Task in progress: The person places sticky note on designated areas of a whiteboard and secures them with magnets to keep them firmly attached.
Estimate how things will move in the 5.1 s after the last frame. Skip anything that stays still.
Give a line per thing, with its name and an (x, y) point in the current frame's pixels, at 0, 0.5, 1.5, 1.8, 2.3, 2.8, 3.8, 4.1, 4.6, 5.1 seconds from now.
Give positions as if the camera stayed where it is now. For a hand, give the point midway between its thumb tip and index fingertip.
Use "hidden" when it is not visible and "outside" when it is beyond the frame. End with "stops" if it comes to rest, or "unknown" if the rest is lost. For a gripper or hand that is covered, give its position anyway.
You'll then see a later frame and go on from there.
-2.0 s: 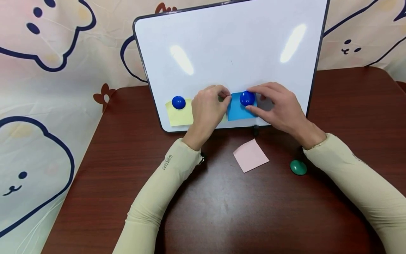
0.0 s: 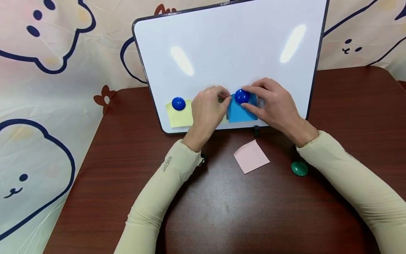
pink sticky note: (252, 157) (252, 157) (252, 157) (252, 157) (252, 157) (252, 157) (252, 157) (252, 157) (245, 163) (242, 159)
left hand: (226, 96) (226, 95) (226, 96) (226, 98) (223, 116) (217, 142) (233, 153) (233, 153) (230, 148) (229, 143)
right hand: (239, 98) (239, 98) (246, 113) (252, 126) (264, 145) (267, 149) (273, 159) (274, 160) (278, 158) (278, 158)

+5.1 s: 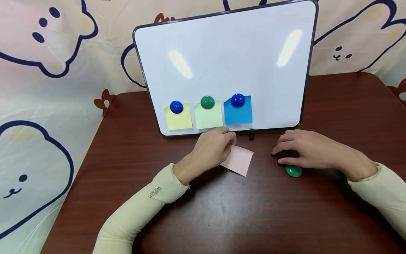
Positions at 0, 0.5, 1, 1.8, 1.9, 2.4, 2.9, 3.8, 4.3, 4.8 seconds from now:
pink sticky note: (238, 160) (240, 151) (240, 148) (241, 149) (241, 149) (238, 150) (240, 146) (245, 140) (251, 133) (256, 127)
round green magnet: (293, 170) (293, 170) (293, 170) (291, 169) (290, 169) (287, 166) (282, 160) (278, 163) stops
left hand: (225, 145) (225, 138) (224, 135) (225, 137) (225, 136) (226, 135) (227, 131) (229, 128) (233, 123) (238, 117)
right hand: (273, 160) (278, 159) (284, 168) (286, 172) (286, 172) (281, 168) (276, 161) (273, 164) stops

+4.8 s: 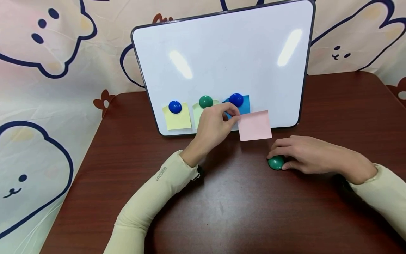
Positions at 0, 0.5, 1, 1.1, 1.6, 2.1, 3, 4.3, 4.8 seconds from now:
pink sticky note: (254, 126) (254, 120) (256, 116) (258, 115) (261, 114) (265, 113) (268, 109) stops
round green magnet: (276, 162) (276, 162) (275, 163) (275, 163) (275, 163) (276, 163) (275, 163) (275, 142) (273, 137)
left hand: (236, 116) (238, 110) (241, 108) (242, 107) (245, 105) (248, 105) (251, 99) stops
right hand: (272, 164) (271, 164) (271, 165) (271, 165) (271, 165) (271, 166) (271, 166) (272, 143) (269, 139)

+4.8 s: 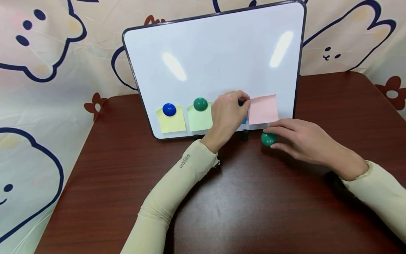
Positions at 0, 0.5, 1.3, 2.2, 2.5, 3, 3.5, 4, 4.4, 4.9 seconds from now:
round green magnet: (268, 138) (268, 132) (266, 118) (264, 115) (264, 114) (265, 112) (265, 111) (265, 107) (265, 106) (264, 103)
right hand: (264, 140) (264, 134) (263, 121) (262, 118) (262, 117) (262, 115) (262, 114) (262, 110) (262, 109) (260, 106)

